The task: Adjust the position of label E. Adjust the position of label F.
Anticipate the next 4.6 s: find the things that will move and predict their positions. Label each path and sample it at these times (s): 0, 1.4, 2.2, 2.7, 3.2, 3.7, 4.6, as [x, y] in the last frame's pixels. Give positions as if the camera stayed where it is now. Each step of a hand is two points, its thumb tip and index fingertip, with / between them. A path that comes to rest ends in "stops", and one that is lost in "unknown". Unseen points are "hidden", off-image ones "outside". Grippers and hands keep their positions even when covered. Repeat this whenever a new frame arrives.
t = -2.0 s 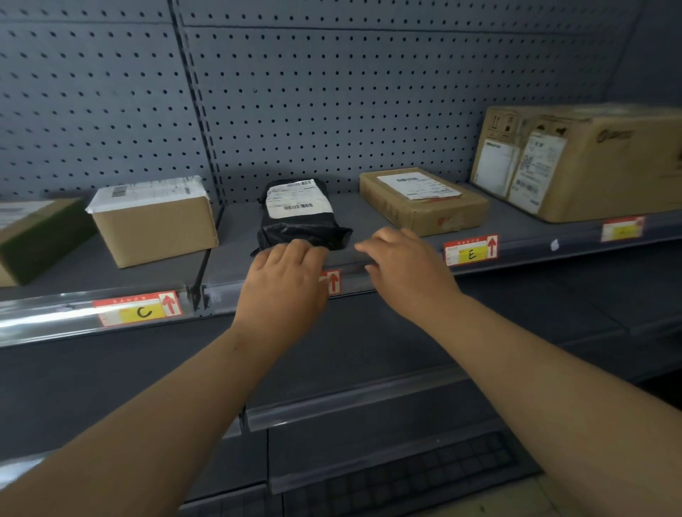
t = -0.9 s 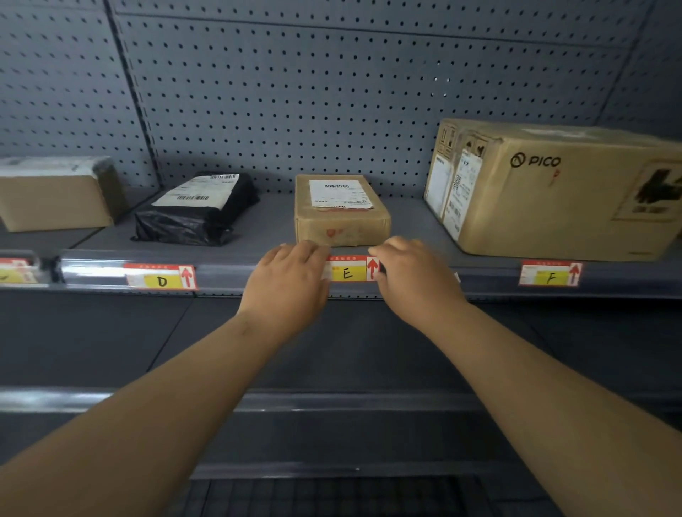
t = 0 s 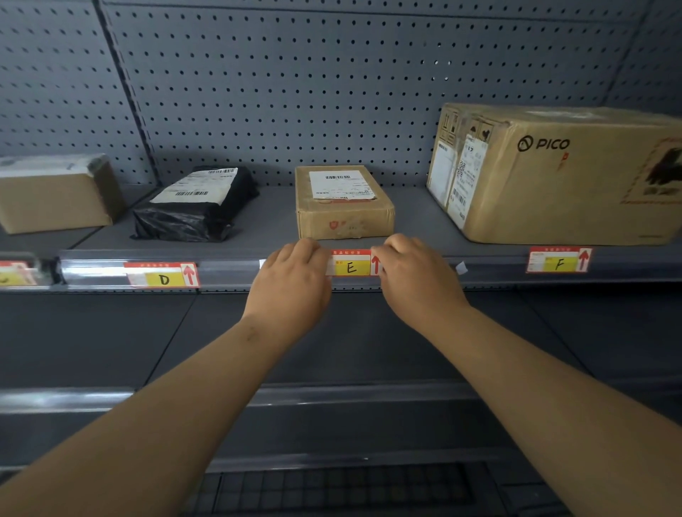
red and yellow label E: [350, 262] [350, 273] [353, 274] [334, 274] stops
red and yellow label F: [559, 260] [559, 260] [559, 260] [559, 260] [559, 260] [555, 260] [541, 261]
left hand: [320, 282]/[319, 262] [322, 269]/[319, 258] [330, 274]/[326, 258] [450, 263]/[443, 245] [527, 270]/[529, 247] [531, 276]/[533, 254] [533, 271]/[530, 254]
right hand: [391, 267]/[379, 259] [383, 265]/[375, 259] [393, 259]/[384, 253] [510, 241]/[502, 228] [603, 244]/[583, 245] [609, 258]/[592, 255] [602, 258]/[587, 255]

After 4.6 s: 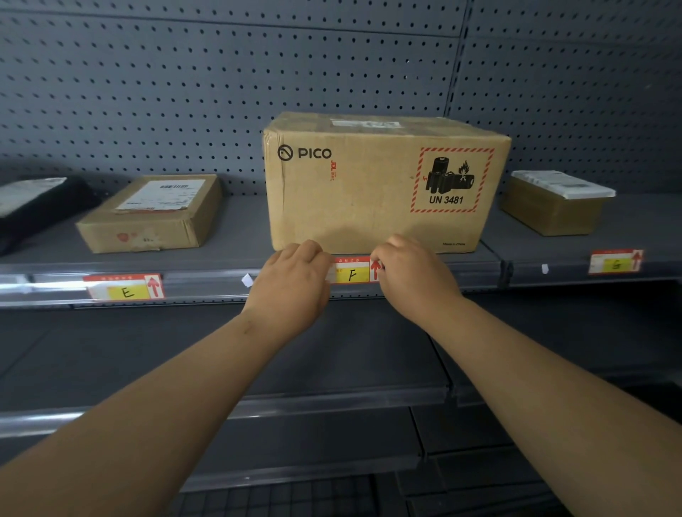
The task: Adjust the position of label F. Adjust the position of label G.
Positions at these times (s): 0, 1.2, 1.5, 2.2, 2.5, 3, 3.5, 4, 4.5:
red and yellow label F: [352, 271] [352, 280] [351, 281] [334, 283] stops
left hand: [318, 281]/[320, 264] [329, 281]/[332, 262] [331, 282]/[332, 263] [457, 281]/[452, 258] [568, 279]/[556, 258] [607, 267]/[599, 246] [614, 262]/[606, 243] [608, 257]/[593, 247] [605, 258]/[586, 249]
right hand: [385, 267]/[377, 264] [382, 274]/[375, 267] [382, 275]/[375, 267] [521, 258]/[515, 242] [614, 253]/[603, 234] [655, 264]/[636, 256] [656, 266]/[635, 254] [655, 266]/[632, 255] [667, 267]/[629, 253]

